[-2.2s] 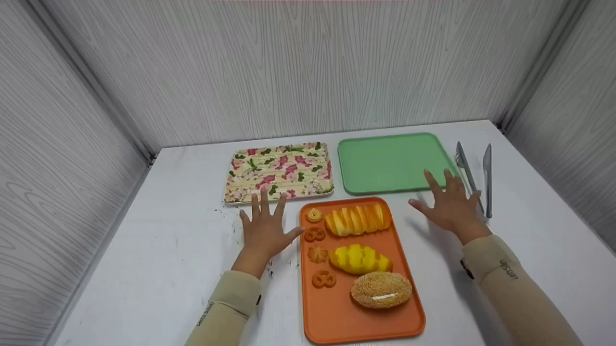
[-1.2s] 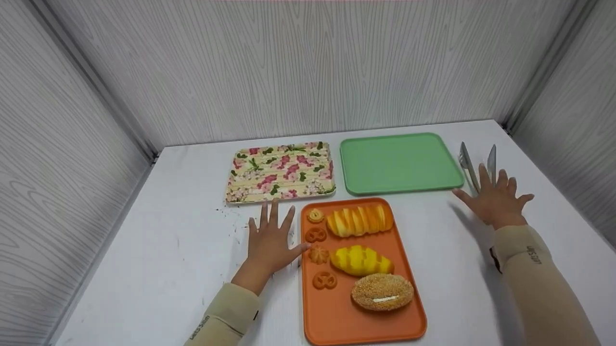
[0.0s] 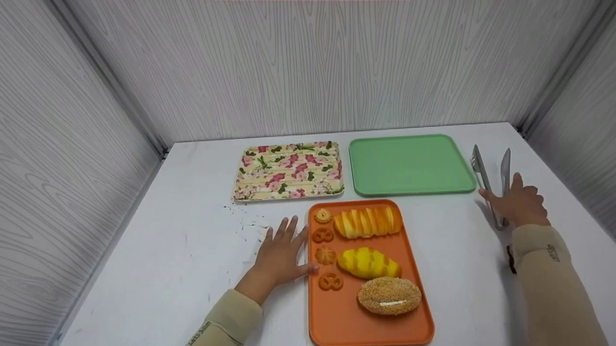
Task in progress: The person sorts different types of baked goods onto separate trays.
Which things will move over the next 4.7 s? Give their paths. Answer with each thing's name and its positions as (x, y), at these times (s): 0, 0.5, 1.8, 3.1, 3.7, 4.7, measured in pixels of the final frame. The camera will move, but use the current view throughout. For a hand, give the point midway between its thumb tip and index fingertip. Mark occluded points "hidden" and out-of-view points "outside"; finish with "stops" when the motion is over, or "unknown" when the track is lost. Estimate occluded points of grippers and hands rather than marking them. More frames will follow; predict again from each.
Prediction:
metal tongs: (495, 185) (494, 185) (502, 186) (466, 176) (442, 189) (419, 216)
right hand: (496, 176) (496, 176) (501, 176) (469, 170) (440, 183) (421, 214)

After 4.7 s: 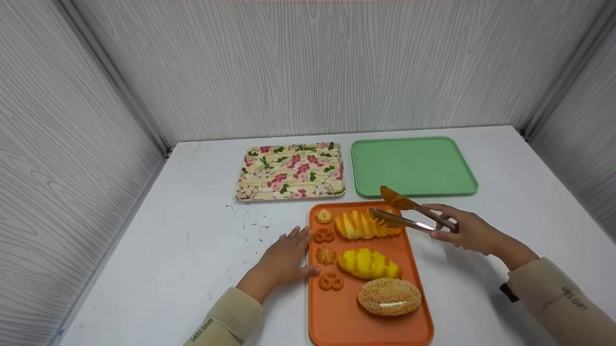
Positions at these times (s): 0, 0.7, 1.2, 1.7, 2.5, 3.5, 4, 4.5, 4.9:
metal tongs: (420, 217) (418, 217) (419, 219) (423, 200) (439, 173) (468, 167) (471, 169) (473, 170) (479, 172)
orange striped bread loaf: (368, 224) (368, 224) (369, 223) (372, 200) (396, 165) (434, 157) (438, 159) stops
right hand: (422, 216) (422, 219) (423, 217) (427, 203) (443, 175) (469, 169) (471, 171) (474, 170) (479, 167)

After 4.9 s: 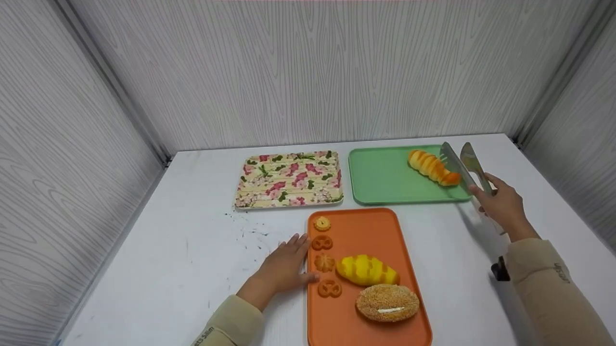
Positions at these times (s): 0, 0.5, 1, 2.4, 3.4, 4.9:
metal tongs: (474, 179) (460, 184) (437, 206) (410, 261) (408, 254) (433, 186)
yellow croissant: (367, 270) (367, 270) (367, 270) (367, 270) (368, 259) (402, 179)
right hand: (473, 174) (462, 182) (437, 205) (414, 255) (414, 248) (434, 187)

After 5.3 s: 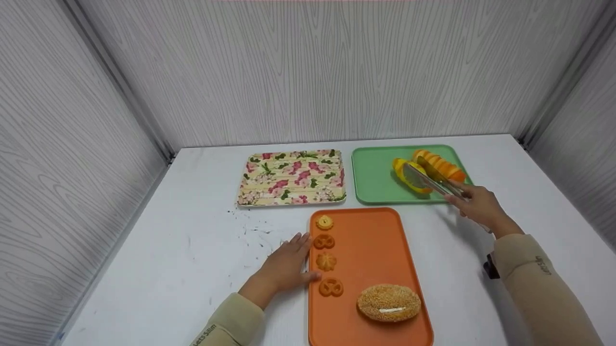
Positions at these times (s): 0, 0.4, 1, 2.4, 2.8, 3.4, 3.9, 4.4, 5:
metal tongs: (439, 185) (441, 186) (443, 185) (431, 209) (431, 235) (431, 261) (435, 279) (436, 294) (434, 294)
right hand: (443, 183) (443, 184) (447, 184) (436, 210) (436, 233) (439, 257) (445, 272) (447, 286) (444, 288)

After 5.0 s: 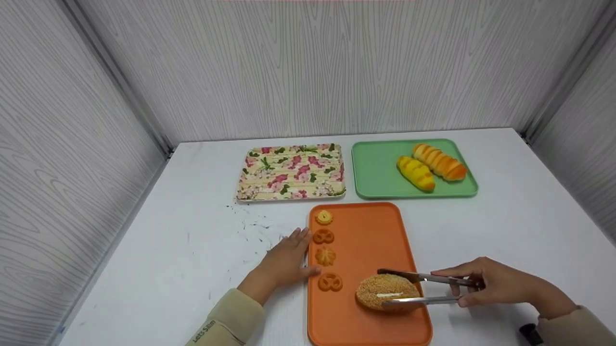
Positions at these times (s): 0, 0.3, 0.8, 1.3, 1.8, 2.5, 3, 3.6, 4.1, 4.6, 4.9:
metal tongs: (433, 289) (430, 281) (425, 256) (420, 223) (416, 197) (405, 175) (402, 174) (402, 180) (404, 175) (405, 170) (393, 176)
oval sesame bun: (387, 293) (386, 286) (382, 256) (381, 216) (385, 187) (382, 164) (382, 164) (382, 170) stops
right hand: (443, 283) (441, 276) (436, 252) (431, 224) (424, 198) (409, 174) (404, 173) (403, 176) (406, 173) (405, 168) (394, 173)

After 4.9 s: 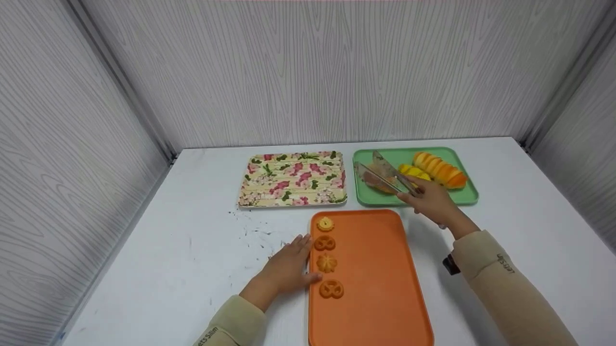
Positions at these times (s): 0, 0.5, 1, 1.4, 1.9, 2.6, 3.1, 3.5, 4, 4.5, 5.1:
metal tongs: (394, 184) (375, 197) (368, 211) (366, 218) (362, 219) (358, 218) (357, 219) (357, 215) (353, 201) (340, 193) (329, 193)
right hand: (395, 180) (375, 195) (366, 209) (362, 215) (360, 216) (355, 215) (356, 216) (357, 212) (351, 200) (336, 191) (323, 192)

